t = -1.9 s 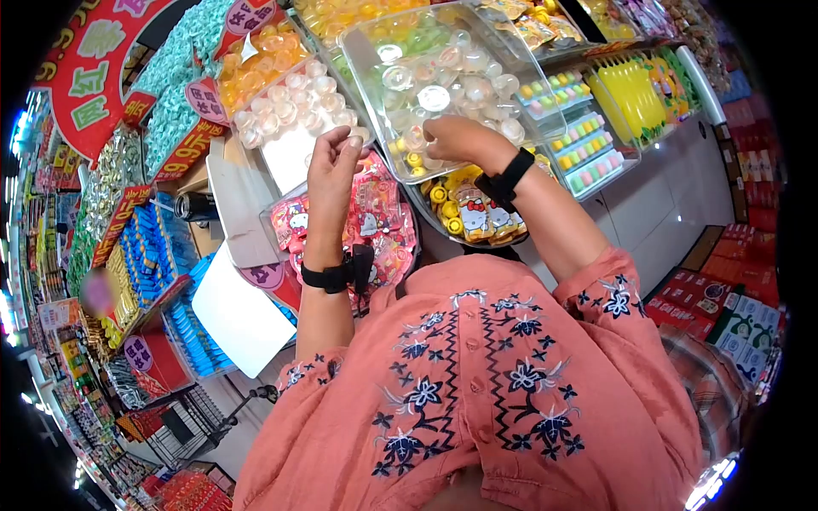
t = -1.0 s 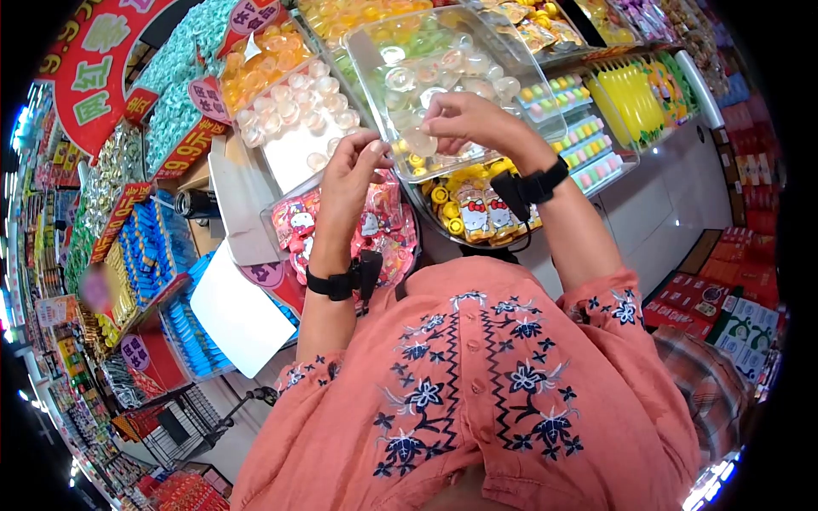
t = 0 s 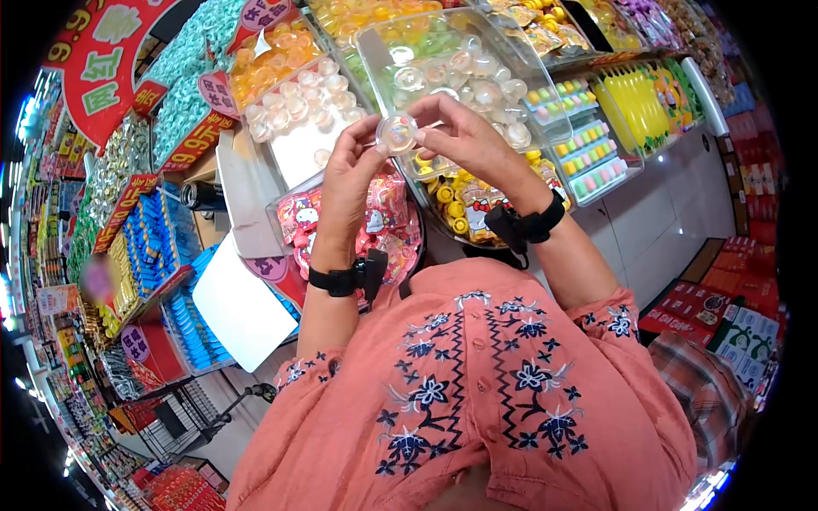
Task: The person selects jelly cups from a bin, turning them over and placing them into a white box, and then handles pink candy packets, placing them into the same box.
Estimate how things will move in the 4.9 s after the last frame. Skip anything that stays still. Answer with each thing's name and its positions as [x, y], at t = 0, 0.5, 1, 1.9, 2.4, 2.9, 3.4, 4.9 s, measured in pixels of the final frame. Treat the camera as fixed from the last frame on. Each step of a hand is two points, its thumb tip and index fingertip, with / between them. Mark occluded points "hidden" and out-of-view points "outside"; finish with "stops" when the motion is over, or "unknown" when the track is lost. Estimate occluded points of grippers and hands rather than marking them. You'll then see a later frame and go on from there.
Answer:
clear pale pink jelly cup: [397, 133] [394, 137] [387, 131] [305, 112] [302, 131] hidden hidden hidden
left hand: [385, 145]/[379, 120] [377, 144]/[378, 134] [362, 140]/[371, 128] [291, 105]/[304, 104] [316, 124]/[311, 131] [332, 127]/[328, 138] [333, 128]/[330, 140] [329, 119]/[313, 115]
right hand: [421, 135]/[409, 115] [416, 124]/[399, 117] [407, 117]/[392, 114] [425, 110]/[415, 114] [424, 111]/[413, 115] [428, 114]/[419, 117] [428, 119]/[421, 123] [479, 113]/[472, 113]

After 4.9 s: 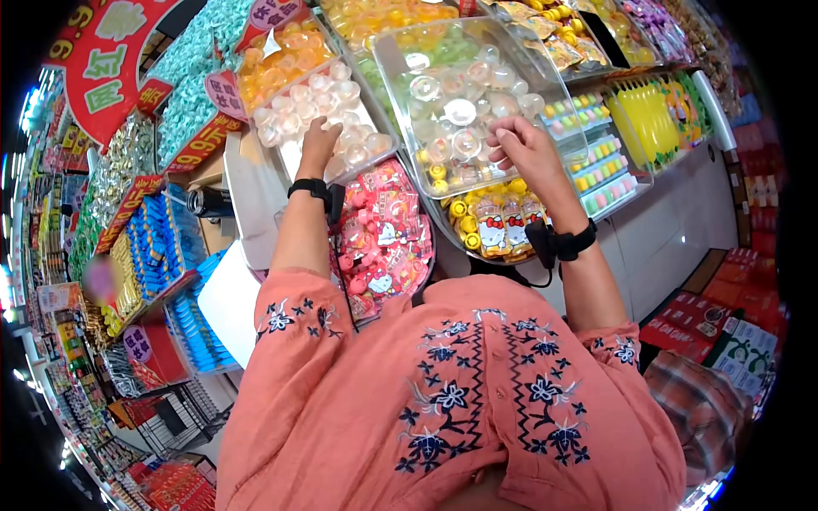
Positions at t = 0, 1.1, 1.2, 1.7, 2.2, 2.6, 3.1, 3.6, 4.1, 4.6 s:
clear pale pink jelly cup: hidden hidden hidden hidden hidden hidden hidden [295, 143] [269, 141] [277, 155]
left hand: [341, 126]/[324, 120] [344, 115]/[324, 116] [343, 114]/[325, 117] [343, 114]/[334, 123] [359, 108]/[338, 119] [360, 110]/[346, 124] [353, 110]/[339, 115] [301, 125]/[301, 126] [255, 130]/[268, 127] [280, 148]/[284, 148]
right hand: [500, 132]/[492, 131] [489, 139]/[486, 136] [489, 139]/[486, 137] [488, 139]/[486, 137] [488, 141]/[486, 138] [487, 143]/[485, 140] [485, 143]/[484, 141] [483, 142]/[480, 140] [473, 139]/[469, 136] [472, 142]/[469, 140]

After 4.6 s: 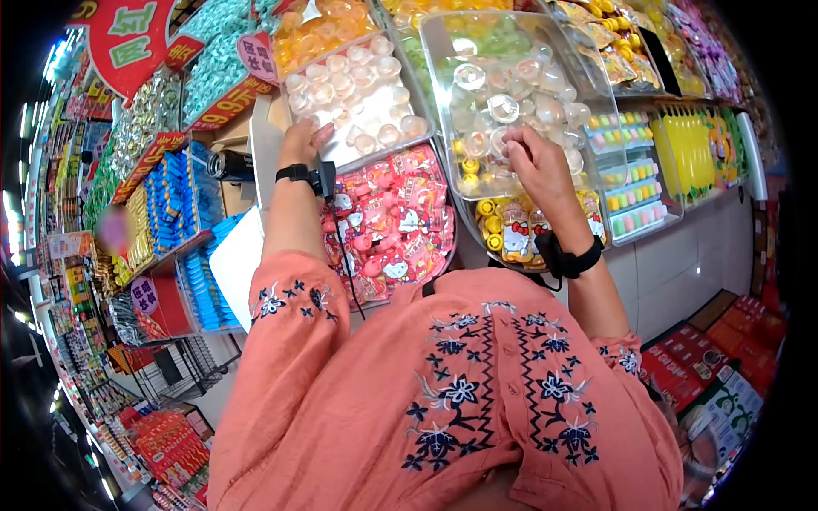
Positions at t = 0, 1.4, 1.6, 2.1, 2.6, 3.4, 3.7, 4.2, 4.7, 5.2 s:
clear pale pink jelly cup: [307, 124] [313, 123] [312, 123] [310, 124] [309, 125] [309, 125] [302, 113] [298, 104] stops
left hand: [311, 117]/[314, 117] [313, 132]/[317, 130] [312, 133]/[317, 130] [316, 125]/[324, 132] [342, 107]/[332, 105] [354, 113]/[337, 111] [330, 109]/[308, 109] [315, 119]/[292, 117] [323, 120]/[304, 111] [320, 122]/[295, 113]

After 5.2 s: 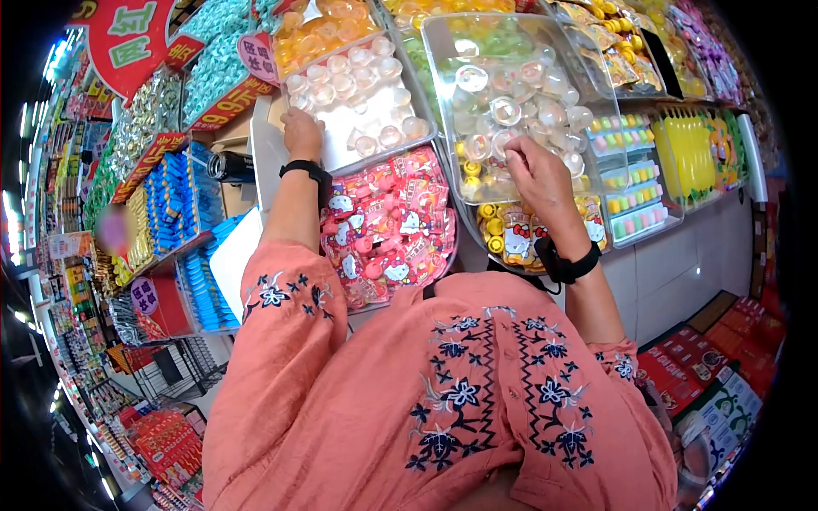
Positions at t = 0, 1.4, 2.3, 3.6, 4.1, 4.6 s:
clear pale pink jelly cup: [364, 144] [364, 144] [364, 144] [364, 144] [351, 137] [336, 116]
right hand: [513, 154]/[513, 152] [513, 154]/[513, 153] [493, 163]/[485, 150] [346, 120]/[348, 122] [343, 120]/[346, 124] [341, 113]/[339, 121]

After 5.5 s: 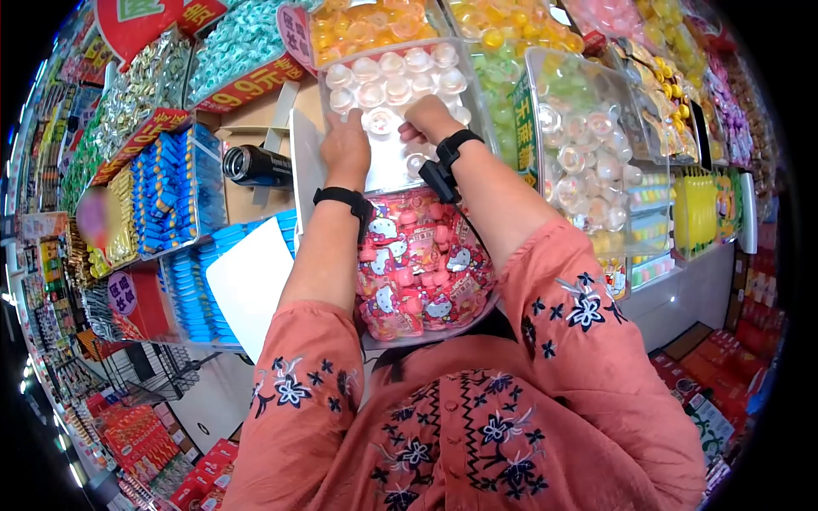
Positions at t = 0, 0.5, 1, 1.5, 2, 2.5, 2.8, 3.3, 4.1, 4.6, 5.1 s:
right hand: [406, 114]/[404, 120] [406, 112]/[416, 116] [398, 118]/[415, 116] [394, 114]/[415, 114] [397, 118]/[415, 119] [399, 124]/[424, 112] [397, 125]/[421, 115] [394, 125]/[417, 105] [385, 129]/[394, 106] [377, 130]/[385, 105] [377, 131]/[380, 101]

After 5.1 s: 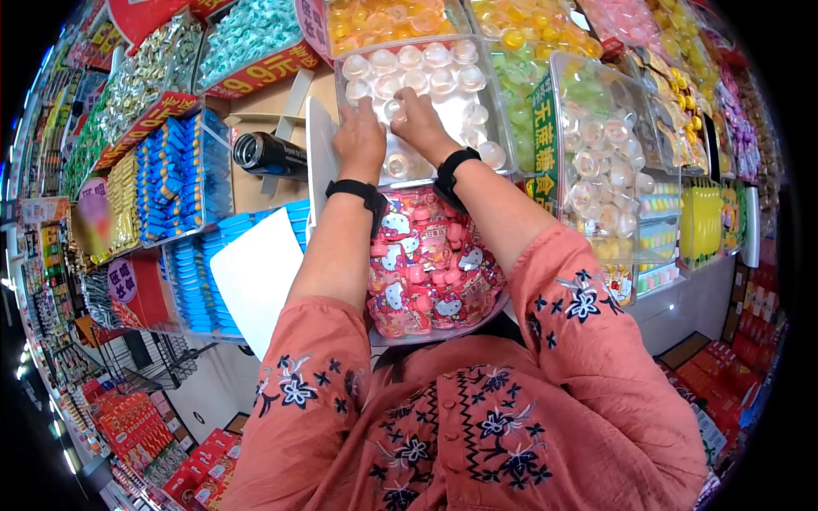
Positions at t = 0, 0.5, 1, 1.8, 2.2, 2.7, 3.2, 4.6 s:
clear pale pink jelly cup: hidden hidden hidden [422, 165] [422, 165] [424, 121] stops
left hand: [381, 125]/[368, 101] [380, 122]/[366, 99] [394, 107]/[388, 89] [393, 114]/[390, 100] stops
right hand: [394, 124]/[398, 94] [393, 124]/[400, 94] [395, 120]/[405, 100] [429, 106]/[426, 101] [415, 147]/[427, 134] [421, 122]/[427, 110] [416, 122]/[423, 107] [418, 162]/[424, 149]

